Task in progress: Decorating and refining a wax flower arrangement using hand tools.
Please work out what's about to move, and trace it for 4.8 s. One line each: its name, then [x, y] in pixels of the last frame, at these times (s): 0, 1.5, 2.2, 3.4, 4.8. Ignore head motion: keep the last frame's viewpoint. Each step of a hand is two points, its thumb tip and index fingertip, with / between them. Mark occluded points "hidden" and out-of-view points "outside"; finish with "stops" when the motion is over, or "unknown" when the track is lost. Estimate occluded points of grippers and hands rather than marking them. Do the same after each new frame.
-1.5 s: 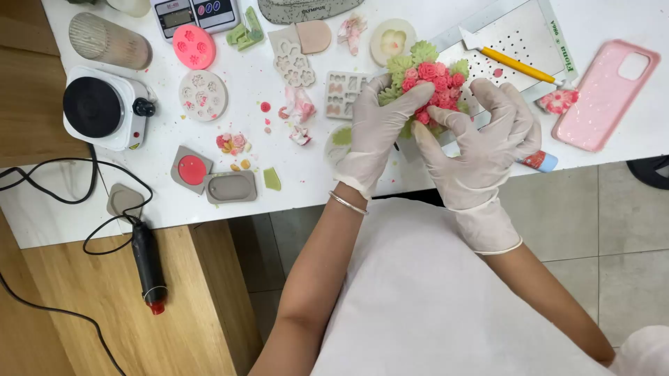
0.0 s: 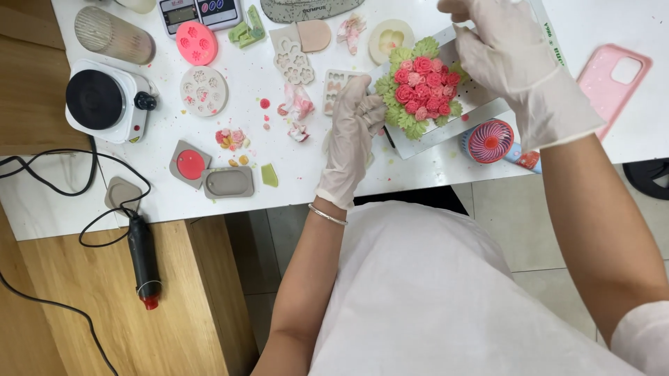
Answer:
long gold spoon: hidden outside outside outside [501, 19]
left hand: [355, 89]/[366, 78] outside outside [399, 81]/[381, 72] [389, 82]/[390, 82]
right hand: [470, 26]/outside outside outside outside outside/[520, 18]

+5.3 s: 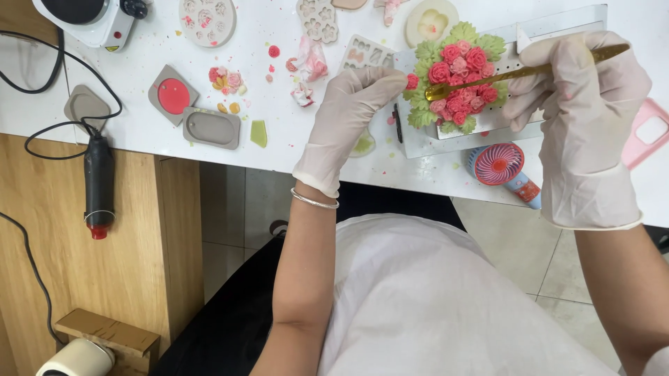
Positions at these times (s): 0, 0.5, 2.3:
small red wax rose: [412, 81] [420, 80] [438, 90]
left hand: [399, 82]/[403, 81] [411, 80]/[413, 79] [425, 93]/[410, 64]
right hand: [568, 51]/[537, 75] [578, 65]/[558, 78] unknown

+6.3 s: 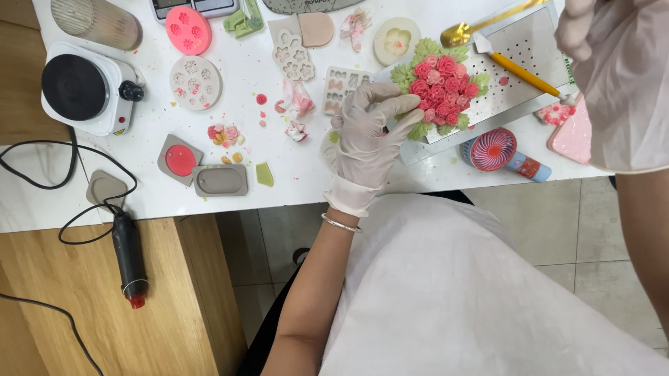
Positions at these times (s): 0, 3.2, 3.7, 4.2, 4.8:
yellow sculpting tool with white tips: [523, 73] [523, 73] [523, 73] [523, 73] [556, 57]
left hand: [422, 119]/[415, 100] [407, 102]/[380, 83] [344, 134]/[348, 118] [389, 108]/[382, 90] [383, 88]/[393, 77]

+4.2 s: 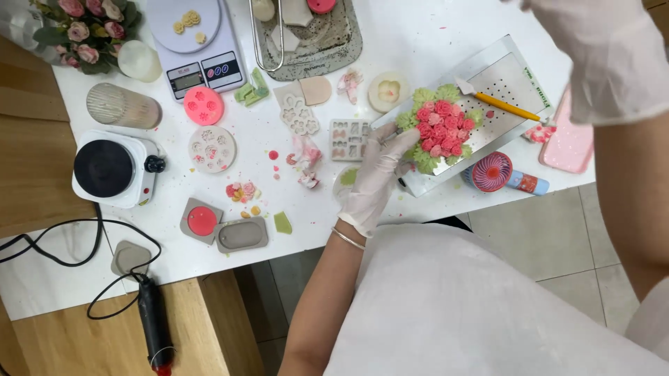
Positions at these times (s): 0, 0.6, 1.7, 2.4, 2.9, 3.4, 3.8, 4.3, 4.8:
pink wax flower arrangement with green leaves: [441, 128] [450, 118] [432, 121] [416, 128] [410, 105] [440, 88] [447, 87] [448, 86] [442, 84]
yellow sculpting tool with white tips: [505, 107] [549, 76] [491, 82] [477, 95] [582, 97] [515, 158] [507, 160] [497, 159] [486, 174]
left hand: [413, 136]/[398, 124] [404, 120]/[408, 111] [361, 134]/[392, 118] [360, 124]/[392, 105] [364, 117]/[381, 94] [403, 110]/[412, 84] [410, 112]/[405, 85] [411, 112]/[408, 88] [403, 106]/[408, 98]

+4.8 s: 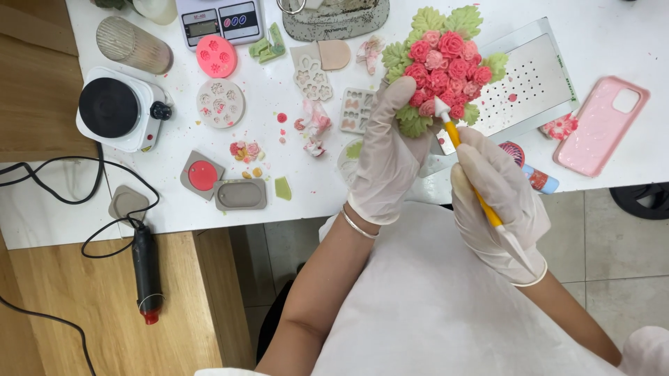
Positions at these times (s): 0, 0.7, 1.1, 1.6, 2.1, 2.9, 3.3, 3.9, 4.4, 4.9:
pink wax flower arrangement with green leaves: [444, 71] [440, 74] [441, 73] [442, 77] [446, 78] [442, 74] [445, 80] [451, 96] stops
yellow sculpting tool with white tips: [473, 175] [488, 142] [502, 162] [485, 151] [480, 158] [492, 170] [513, 133] [539, 96] [532, 85] [522, 87]
left hand: [403, 89]/[411, 81] [408, 101]/[404, 78] [411, 91]/[411, 63] [405, 94]/[406, 72] [412, 95]/[411, 76] [404, 97]/[403, 81] [405, 98]/[405, 65] [420, 96]/[418, 73] stops
right hand: [460, 168]/[464, 150] [491, 132]/[479, 123] [490, 147]/[497, 133] [472, 143]/[476, 131] [467, 145]/[472, 135] [477, 156]/[477, 147] [498, 117]/[501, 107] [517, 79]/[525, 74] [508, 70]/[514, 69] [496, 74]/[496, 74]

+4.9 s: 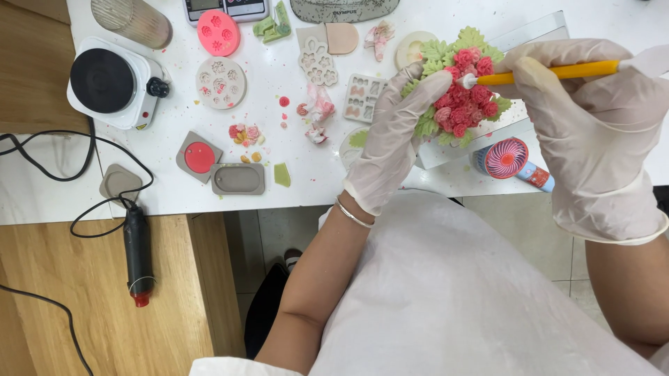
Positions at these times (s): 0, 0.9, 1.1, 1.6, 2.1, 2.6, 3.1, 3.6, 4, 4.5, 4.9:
yellow sculpting tool with white tips: [548, 74] [546, 73] [568, 68] [593, 118] [604, 89] [587, 97] [581, 99] [578, 99] [598, 97] [585, 103] [502, 169]
right hand: [523, 59]/[520, 61] [518, 57]/[520, 60] [559, 58]/[553, 66] [602, 85]/[595, 85] [578, 64]/[545, 91] [540, 82]/[529, 97] [533, 87]/[529, 100] [534, 84]/[520, 97] [576, 82]/[546, 104] [553, 93]/[533, 106] [481, 147]/[469, 133]

